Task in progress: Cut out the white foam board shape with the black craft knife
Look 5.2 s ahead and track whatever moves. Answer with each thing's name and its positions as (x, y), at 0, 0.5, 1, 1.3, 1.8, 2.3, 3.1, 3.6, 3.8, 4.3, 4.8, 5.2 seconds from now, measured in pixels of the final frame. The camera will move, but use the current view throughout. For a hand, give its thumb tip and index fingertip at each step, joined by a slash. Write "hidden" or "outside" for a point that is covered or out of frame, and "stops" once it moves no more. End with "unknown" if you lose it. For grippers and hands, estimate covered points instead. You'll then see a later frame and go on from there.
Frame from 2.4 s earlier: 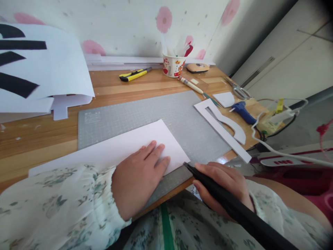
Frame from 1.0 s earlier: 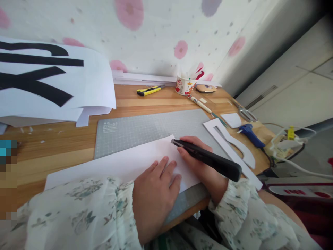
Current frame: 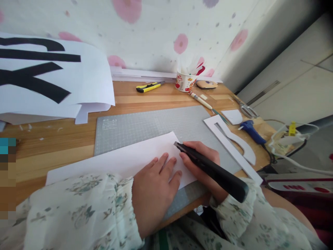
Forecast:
black craft knife: (210, 168) (213, 174) (221, 182) (225, 190) (237, 209) (250, 239) (217, 155) (207, 154) (206, 154) (205, 158) (206, 163) (209, 169)
left hand: (174, 178)/(178, 172) (173, 179)/(177, 172) (173, 178)/(178, 172) (172, 179)/(178, 172) (168, 180)/(176, 171) (170, 180)/(176, 172) (169, 181)/(177, 171) (174, 177)/(177, 172) (175, 177)/(177, 172) (173, 178)/(177, 172) (173, 179)/(177, 171) (171, 181)/(178, 172)
right hand: (182, 154)/(182, 147) (185, 158)/(184, 151) (189, 164)/(188, 157) (192, 169)/(191, 162) (199, 181)/(198, 172) (209, 199)/(206, 189) (185, 147)/(186, 139) (180, 146)/(180, 138) (180, 146)/(179, 139) (180, 148)/(179, 141) (181, 151)/(179, 145) (183, 156)/(182, 149)

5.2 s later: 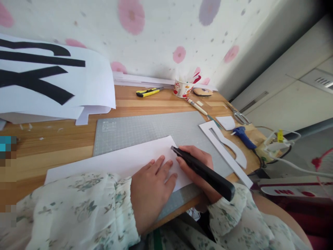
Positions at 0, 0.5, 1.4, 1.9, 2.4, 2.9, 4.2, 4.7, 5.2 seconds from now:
black craft knife: (203, 171) (201, 176) (212, 191) (219, 203) (233, 229) outside (203, 160) (202, 159) (201, 157)
left hand: (167, 182)/(174, 175) (179, 183)/(176, 178) (167, 184)/(175, 175) (166, 182)/(173, 175) (165, 185)/(173, 176) (166, 184)/(173, 176) (173, 181)/(175, 176) stops
right hand: (180, 158)/(178, 152) (180, 167)/(178, 158) (186, 171)/(184, 164) (190, 179)/(189, 171) (199, 196)/(198, 185) (203, 209)/(203, 195) (179, 150)/(179, 144) (177, 151)/(177, 144) (175, 150)/(174, 144)

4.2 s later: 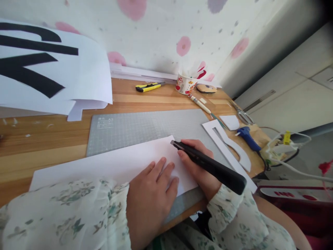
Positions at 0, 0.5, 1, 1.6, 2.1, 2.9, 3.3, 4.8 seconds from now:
black craft knife: (208, 164) (206, 163) (205, 160) (208, 174) (227, 209) outside outside (277, 223)
large white foam board piece: (122, 167) (122, 167) (122, 167) (122, 167) (122, 167) (122, 167) (122, 167) (146, 167)
left hand: (174, 186)/(175, 179) (174, 184)/(175, 179) (173, 184)/(175, 178) (171, 186)/(175, 178) (165, 186)/(175, 177) (165, 188)/(175, 179) (165, 188)/(175, 178) (130, 193)/(170, 190)
right hand: (181, 151)/(181, 144) (179, 152)/(179, 145) (176, 151)/(176, 145) (180, 159)/(180, 153) (193, 182)/(192, 176) (203, 214)/(206, 207) (202, 218)/(207, 209) (234, 202)/(225, 187)

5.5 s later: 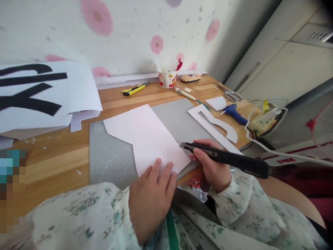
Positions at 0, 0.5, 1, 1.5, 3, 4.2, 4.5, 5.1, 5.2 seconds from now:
black craft knife: (224, 157) (218, 160) (216, 161) (216, 162) (223, 183) (217, 173) (218, 173) (215, 171) (215, 171)
left hand: (169, 190)/(174, 173) (168, 176)/(174, 173) (168, 173)/(176, 169) (168, 173)/(176, 169) (170, 174)/(178, 167) (169, 171)/(177, 166) stops
right hand: (194, 148)/(194, 143) (189, 151)/(187, 145) (188, 151)/(185, 146) (186, 152)/(184, 146) (192, 163)/(189, 157) (187, 156)/(185, 150) stops

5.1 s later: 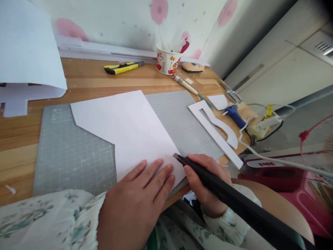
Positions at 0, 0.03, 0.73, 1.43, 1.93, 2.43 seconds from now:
black craft knife: (230, 197) (230, 197) (232, 199) (237, 213) (242, 245) (264, 237)
right hand: (189, 165)/(187, 160) (189, 165)/(187, 160) (188, 166)/(186, 161) (191, 175)/(190, 171) (201, 196)/(199, 189) (209, 187)/(211, 179)

